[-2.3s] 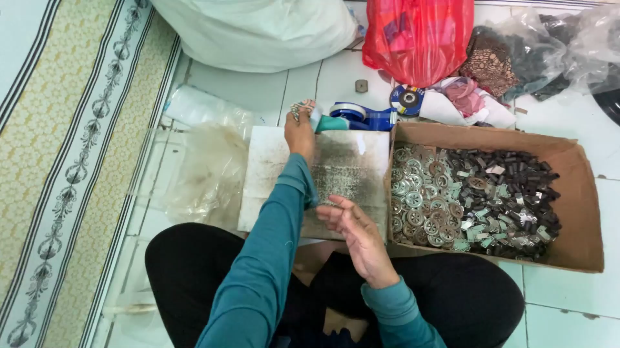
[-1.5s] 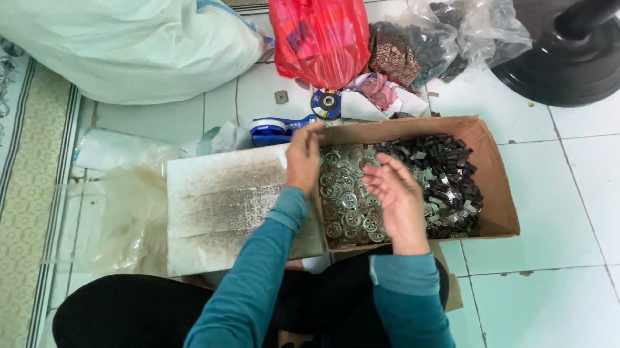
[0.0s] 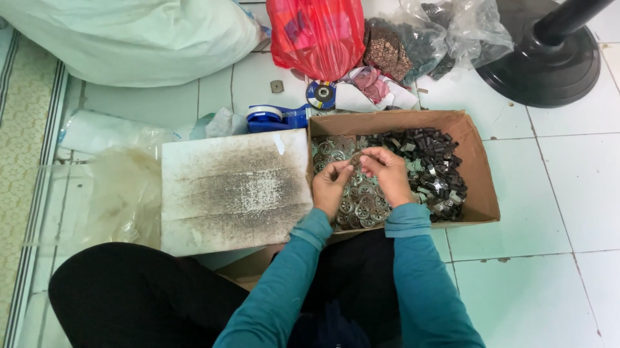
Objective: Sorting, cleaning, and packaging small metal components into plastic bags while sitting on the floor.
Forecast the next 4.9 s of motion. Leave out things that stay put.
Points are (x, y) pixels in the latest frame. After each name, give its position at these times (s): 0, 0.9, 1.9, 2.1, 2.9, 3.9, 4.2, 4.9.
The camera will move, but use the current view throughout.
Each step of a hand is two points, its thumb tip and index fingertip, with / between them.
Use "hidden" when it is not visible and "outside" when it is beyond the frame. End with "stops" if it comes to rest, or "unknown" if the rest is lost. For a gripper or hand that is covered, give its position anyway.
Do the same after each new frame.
round metal buckle: (355, 159) (259, 171) (254, 175) stops
brownish round metal buckle: hidden hidden hidden hidden hidden (342, 164) (332, 165) (295, 171)
left hand: (352, 167)/(351, 162) (259, 177)/(253, 162) (348, 179)/(351, 167) (347, 176)/(348, 163) (342, 175)/(346, 161) (341, 169)/(344, 157) (325, 173)/(327, 161) (265, 172)/(267, 163)
right hand: (361, 159)/(361, 152) (268, 181)/(263, 166) (365, 161)/(367, 151) (361, 162)/(363, 159) (360, 165)/(361, 157) (347, 169)/(344, 164) (329, 167)/(327, 164) (300, 167)/(291, 159)

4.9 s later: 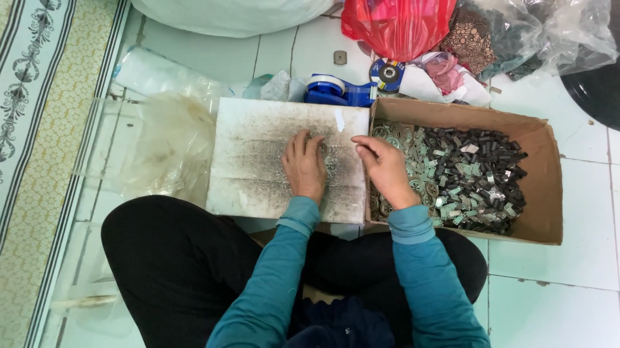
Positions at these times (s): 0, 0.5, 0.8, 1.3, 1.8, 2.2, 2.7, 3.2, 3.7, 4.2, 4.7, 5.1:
brownish round metal buckle: (346, 151) (319, 150) stops
round metal buckle: hidden hidden hidden (400, 167) (368, 168) (313, 164) (311, 159) stops
round metal buckle: hidden hidden hidden hidden hidden hidden hidden hidden hidden (368, 155) (319, 161) (320, 165)
left hand: (318, 148)/(321, 139) (395, 184)/(398, 178) (391, 173)/(391, 171) (387, 171)/(391, 167) (361, 168)/(362, 161) (305, 165)/(305, 161) (304, 160)/(304, 151) (387, 177)/(392, 172) (382, 177)/(385, 166) (367, 161)/(365, 150) (313, 173)/(314, 164) (377, 177)/(385, 172)
right hand: (359, 149)/(352, 139) (418, 182)/(420, 178) (396, 176)/(399, 170) (395, 171)/(397, 166) (366, 164)/(368, 157) (316, 163)/(313, 156) (318, 167)/(316, 151) (405, 176)/(406, 168) (403, 172)/(401, 168) (376, 155)/(379, 151) (320, 162)/(321, 153) (397, 160)/(399, 152)

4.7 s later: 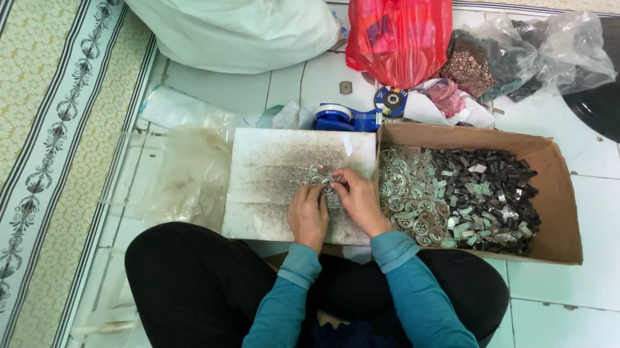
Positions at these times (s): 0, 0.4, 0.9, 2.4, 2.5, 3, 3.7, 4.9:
round metal buckle: hidden hidden hidden hidden hidden hidden (403, 181) (314, 191)
left hand: (325, 196)/(325, 188) (386, 198)/(394, 193) (386, 203)/(389, 201) (320, 177)/(314, 162) (338, 178)/(336, 164) (396, 201)/(397, 198) (398, 189)/(402, 178) (395, 204)/(398, 203)
right hand: (331, 186)/(331, 176) (405, 182)/(406, 173) (393, 204)/(388, 194) (344, 178)/(339, 167) (363, 172)/(359, 161) (411, 200)/(416, 195) (404, 184)/(406, 180) (412, 203)/(410, 206)

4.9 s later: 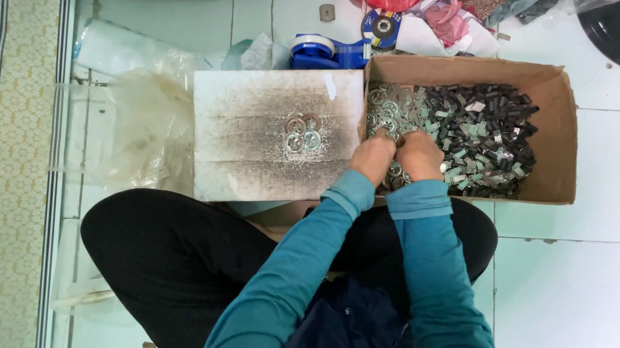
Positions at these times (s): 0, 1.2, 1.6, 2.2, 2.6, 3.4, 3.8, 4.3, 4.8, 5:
round metal buckle: hidden (338, 133) (305, 140) (302, 145) (302, 145) (302, 145) hidden hidden hidden hidden
round metal buckle: hidden hidden hidden hidden hidden (386, 128) (314, 146) (300, 148) stops
left hand: (382, 150)/(386, 148) (337, 139)/(330, 134) (303, 148)/(292, 138) (388, 147)/(390, 141) (379, 143)/(381, 133) (382, 134)/(380, 126) (312, 156)/(305, 138) (334, 150)/(332, 132) (376, 146)/(379, 141) (376, 140)/(381, 125)
right hand: (401, 147)/(399, 151) (345, 131)/(346, 123) (321, 139)/(320, 127) (405, 149)/(407, 139) (395, 146)/(393, 138) (397, 124)/(395, 123) (324, 149)/(319, 137) (358, 129)/(353, 120) (388, 139)/(387, 130) (390, 136)/(389, 132)

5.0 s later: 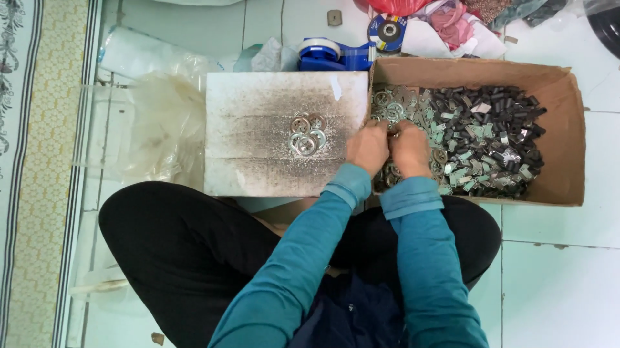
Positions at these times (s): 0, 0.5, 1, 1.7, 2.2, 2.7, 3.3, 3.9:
round metal buckle: hidden (327, 136) (300, 130) (300, 130) (300, 130) hidden hidden hidden
round metal buckle: hidden hidden hidden hidden (396, 126) (310, 138) hidden hidden
left hand: (380, 139)/(386, 125) (320, 142)/(315, 129) (334, 137)/(339, 122) (388, 154)/(389, 148) (394, 137)/(400, 113) (304, 148)/(307, 131) (228, 132)/(231, 119) (168, 167)/(170, 161)
right hand: (395, 136)/(394, 132) (332, 137)/(334, 129) (390, 116)/(384, 103) (412, 146)/(411, 142) (402, 123)/(406, 119) (313, 139)/(316, 129) (245, 133)/(244, 129) (171, 165)/(153, 145)

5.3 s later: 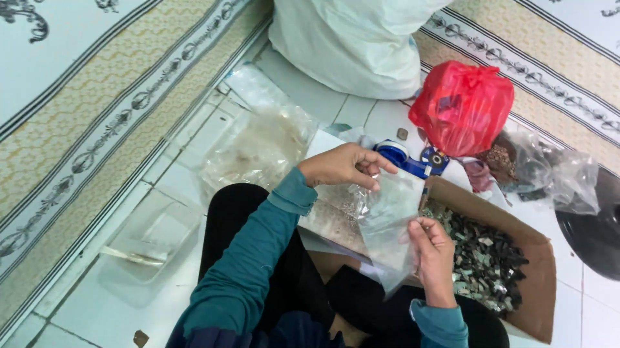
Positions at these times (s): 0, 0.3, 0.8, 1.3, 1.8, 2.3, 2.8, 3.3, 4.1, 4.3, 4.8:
small clear plastic bag: (389, 224) (376, 226) (340, 188) (358, 179) (361, 175) (371, 174) (364, 175) (371, 183) (355, 181) (356, 180) (389, 152)
left hand: (378, 189)/(397, 173) (366, 168)/(370, 167) (338, 133)/(340, 121) (358, 187)/(360, 181) (356, 173)/(362, 169) (359, 171)/(369, 171) (357, 174)/(373, 162) (358, 182)/(372, 168) (361, 196)/(374, 182) (365, 191)/(378, 177) (366, 159)/(391, 132)
right hand: (412, 223)/(411, 226) (396, 246)/(397, 232) (367, 200)/(377, 183) (375, 178)/(385, 166) (371, 187)/(388, 164) (393, 190)/(400, 172) (386, 215)/(390, 209) (395, 184)/(396, 178) (389, 204)/(394, 200) (398, 198)/(405, 192) (398, 189)/(400, 178)

